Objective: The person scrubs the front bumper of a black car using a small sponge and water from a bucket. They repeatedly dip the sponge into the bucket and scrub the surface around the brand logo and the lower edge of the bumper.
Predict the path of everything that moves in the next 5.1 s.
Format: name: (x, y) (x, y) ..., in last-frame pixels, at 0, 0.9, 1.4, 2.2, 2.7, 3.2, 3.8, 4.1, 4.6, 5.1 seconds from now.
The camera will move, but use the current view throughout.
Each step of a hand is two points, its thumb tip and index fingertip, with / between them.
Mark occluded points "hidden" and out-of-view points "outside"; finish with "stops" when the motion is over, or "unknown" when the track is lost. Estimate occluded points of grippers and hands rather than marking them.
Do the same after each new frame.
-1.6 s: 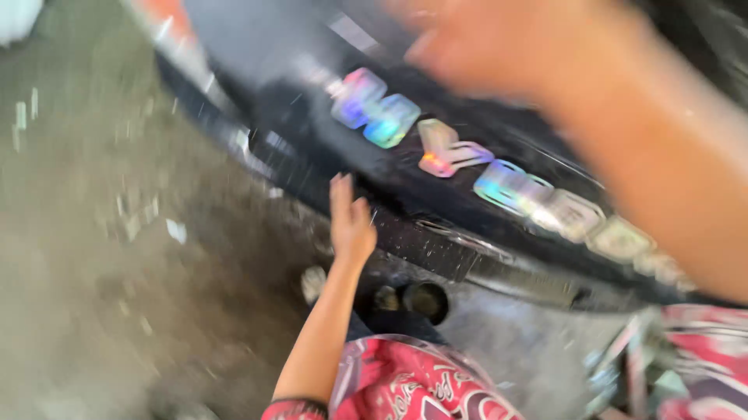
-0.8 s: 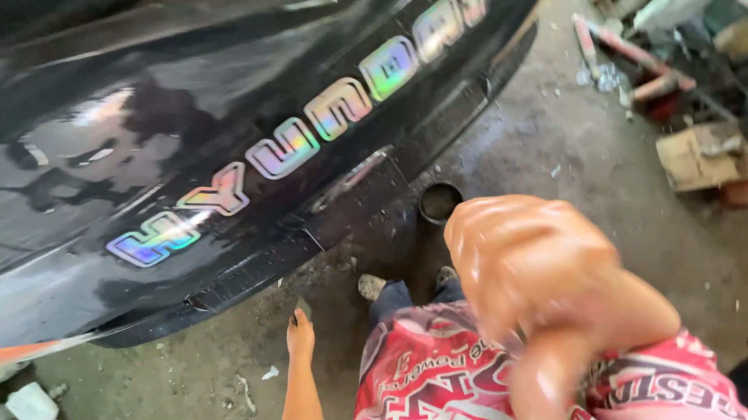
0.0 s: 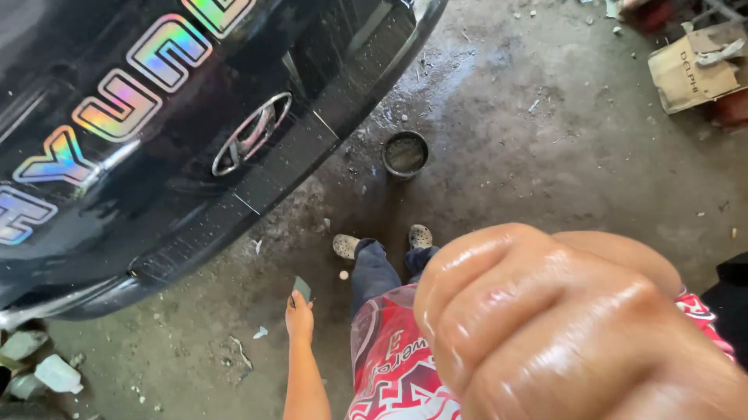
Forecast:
small dark gray-green sponge pad: (302, 289) (281, 311) (267, 301) (272, 309) (296, 317) (336, 271) (216, 280) (117, 243) (179, 210) (141, 226)
left hand: (295, 293)/(296, 293) (275, 310)/(276, 311) (261, 301)/(263, 301) (269, 309)/(267, 308) (295, 316)/(292, 317) (336, 273)/(336, 272) (212, 282)/(203, 278) (122, 234)/(90, 247) (183, 199)/(154, 211) (128, 227)/(105, 252)
right hand: outside/(596, 405) outside (359, 247)/(365, 245) (425, 261)/(431, 253) (448, 254)/(453, 247) (487, 234)/(491, 230) (433, 225)/(440, 221) (379, 248)/(381, 236) (365, 201)/(363, 188) (231, 22)/(204, 10)

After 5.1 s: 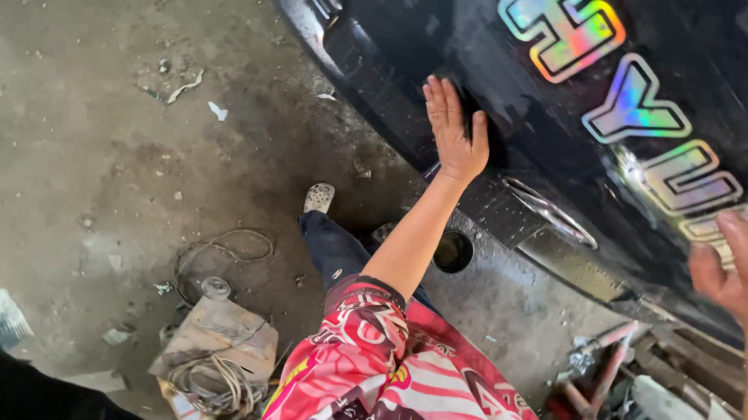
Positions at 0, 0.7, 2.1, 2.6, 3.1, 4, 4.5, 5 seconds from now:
small dark gray-green sponge pad: (463, 111) hidden (447, 81) hidden hidden (463, 112) hidden hidden
left hand: (458, 89)/(423, 56) (472, 104)/(461, 70) (461, 106)/(442, 74) (455, 62)/(443, 36) unknown
right hand: (701, 229)/(723, 206) (702, 220)/(721, 196) (701, 220)/(695, 183) (732, 226)/(742, 204) (710, 209)/(726, 185) (723, 218)/(742, 195) (725, 225)/(740, 203) (707, 232)/(702, 212)

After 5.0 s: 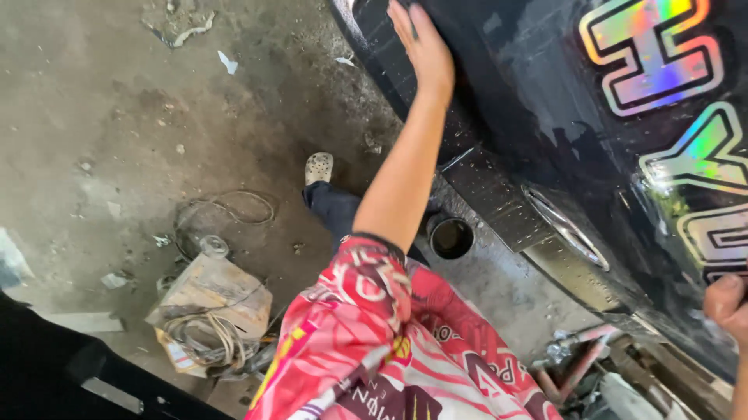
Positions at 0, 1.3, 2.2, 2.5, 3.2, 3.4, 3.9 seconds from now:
small dark gray-green sponge pad: hidden (344, 166) (366, 57) (380, 40) outside outside (459, 33)
left hand: (417, 9)/outside (352, 135)/(349, 130) outside outside (556, 4)/(617, 34) (570, 31)/(674, 67) (569, 17)/(660, 69)
right hand: (728, 277)/(728, 256) (342, 180)/(356, 187) (357, 48)/(393, 73) outside/(452, 16) (464, 41)/(465, 81) outside/(440, 20) outside/(463, 48)

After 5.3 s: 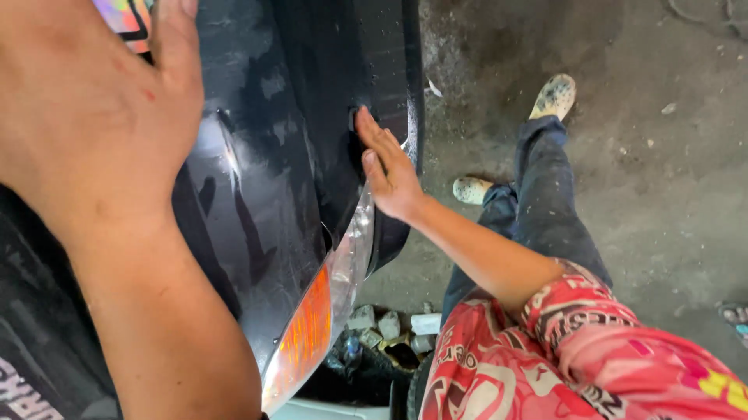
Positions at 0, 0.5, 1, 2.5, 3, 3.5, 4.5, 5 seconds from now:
small dark gray-green sponge pad: (356, 124) (333, 184) (327, 198) (337, 215) (346, 220) (345, 224) (363, 167) (357, 156)
left hand: (168, 51)/(79, 27) (149, 57)/(86, 61) (128, 37)/(100, 72) (123, 86)/(124, 120) unknown
right hand: (365, 160)/(357, 125) (346, 224)/(329, 182) (348, 225)/(335, 176) (351, 239)/(346, 192) (351, 269)/(343, 226) (349, 270)/(344, 224) (363, 176)/(375, 145) (361, 184)/(368, 135)

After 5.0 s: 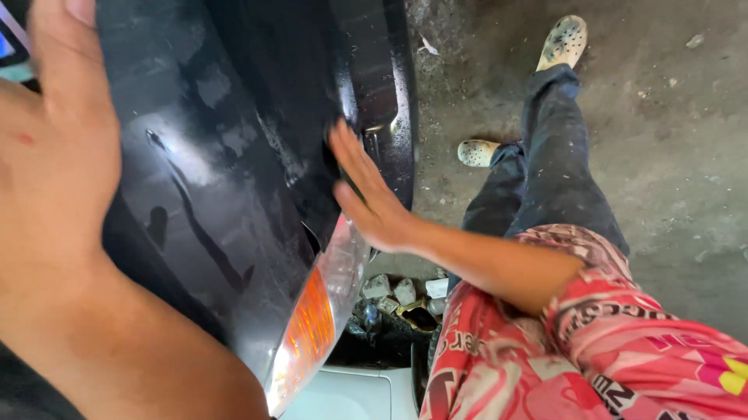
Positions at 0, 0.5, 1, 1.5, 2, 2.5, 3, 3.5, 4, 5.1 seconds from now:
small dark gray-green sponge pad: (334, 142) (323, 89) hidden hidden hidden hidden hidden hidden hidden hidden
left hand: (78, 99)/(50, 133) (42, 48)/outside (28, 24)/outside (19, 36)/outside (29, 36)/outside (34, 29)/outside (35, 31)/outside (50, 30)/outside (43, 27)/outside (40, 40)/outside
right hand: (342, 174)/(344, 116) (324, 114)/(322, 61) outside outside outside outside outside outside outside outside

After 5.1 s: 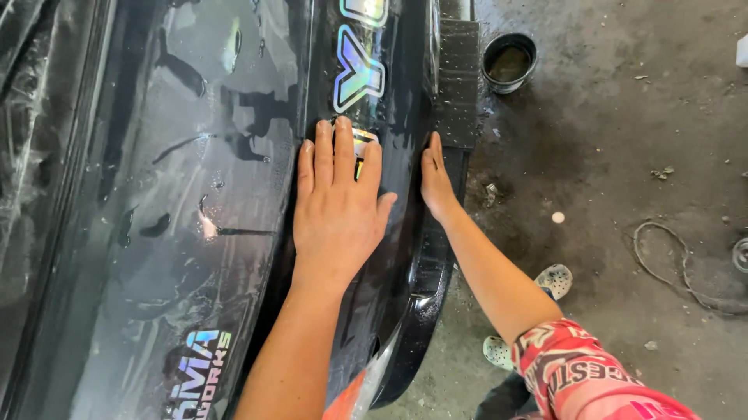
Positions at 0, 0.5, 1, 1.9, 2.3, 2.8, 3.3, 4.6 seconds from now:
small dark gray-green sponge pad: hidden (531, 34) (524, 41) (505, 57) (488, 111) (478, 144) hidden hidden
right hand: (430, 153)/(435, 136) (559, 30)/(546, 4) unknown

